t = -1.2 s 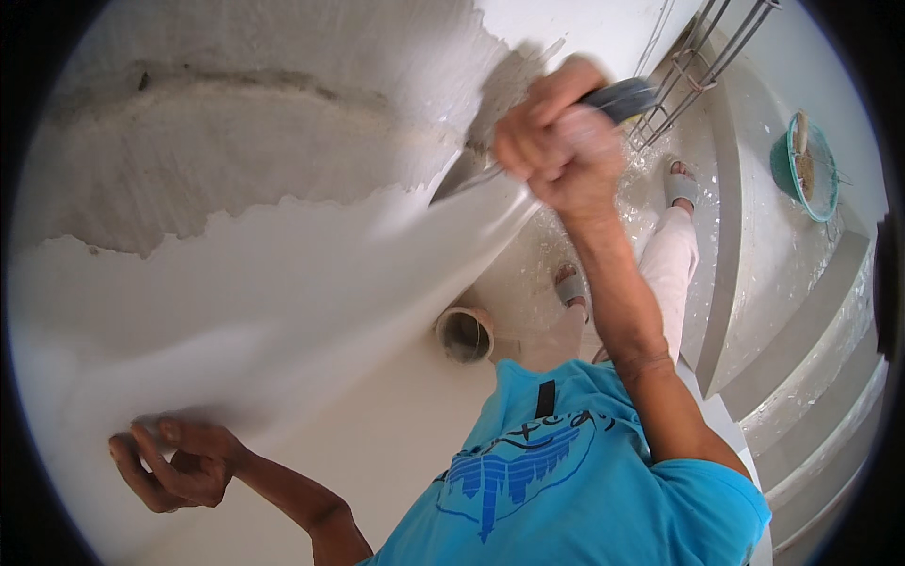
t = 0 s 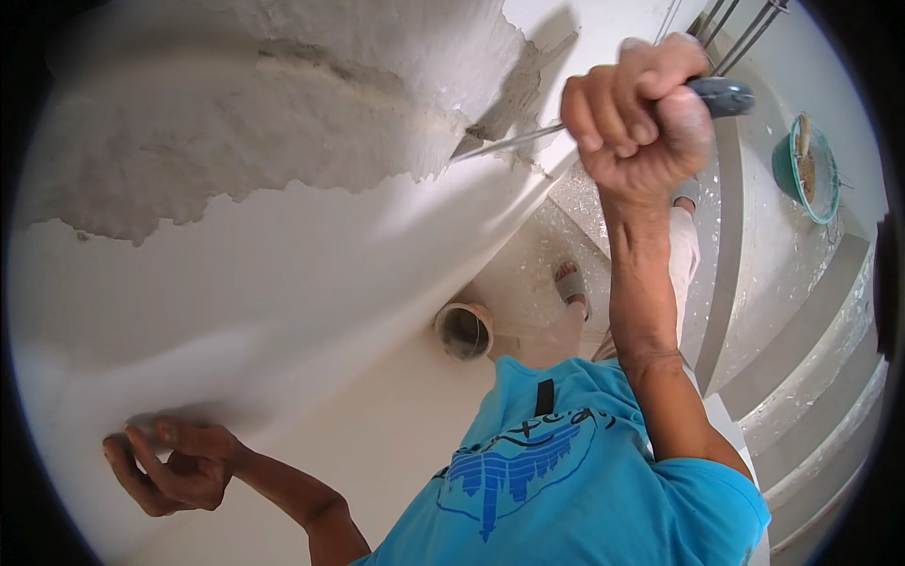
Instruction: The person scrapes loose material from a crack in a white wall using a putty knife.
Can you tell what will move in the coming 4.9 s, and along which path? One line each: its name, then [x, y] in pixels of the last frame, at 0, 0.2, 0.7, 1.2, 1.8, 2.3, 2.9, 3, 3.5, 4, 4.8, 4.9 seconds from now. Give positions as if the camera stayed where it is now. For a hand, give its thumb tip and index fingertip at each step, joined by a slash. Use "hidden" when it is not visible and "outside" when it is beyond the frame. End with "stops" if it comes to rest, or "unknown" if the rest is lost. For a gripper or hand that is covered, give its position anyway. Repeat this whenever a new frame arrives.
putty knife with dark handle: [601, 119] [559, 140] [599, 117] [556, 128] [619, 109] [617, 97] [642, 91] [624, 89] [630, 92] [593, 100] [590, 114] [575, 126]
right hand: [658, 97]/[635, 96] [591, 119]/[568, 118] [698, 119]/[664, 106] [595, 122]/[564, 114] [698, 112]/[661, 103] [701, 90]/[670, 78] [727, 105]/[688, 91] [698, 91]/[664, 79] [697, 75]/[675, 77] [602, 92]/[579, 88] [647, 96]/[627, 106] [632, 100]/[611, 109]

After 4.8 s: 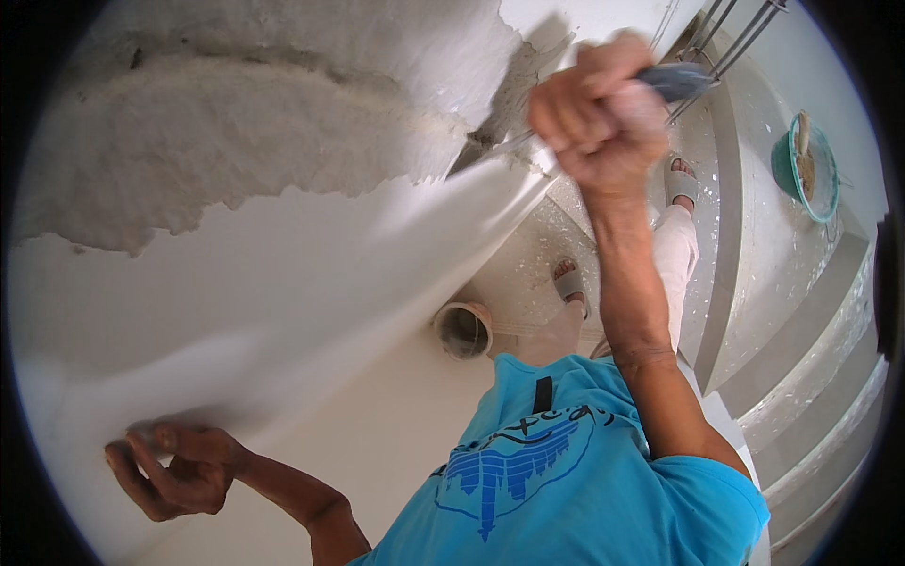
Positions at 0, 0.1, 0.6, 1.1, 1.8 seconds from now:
putty knife with dark handle: [577, 116] [563, 129] [612, 107] [595, 107] [579, 122]
right hand: [635, 95]/[615, 106] [620, 100]/[599, 110] [681, 97]/[659, 99] [664, 86]/[645, 89] [638, 108]/[615, 108]

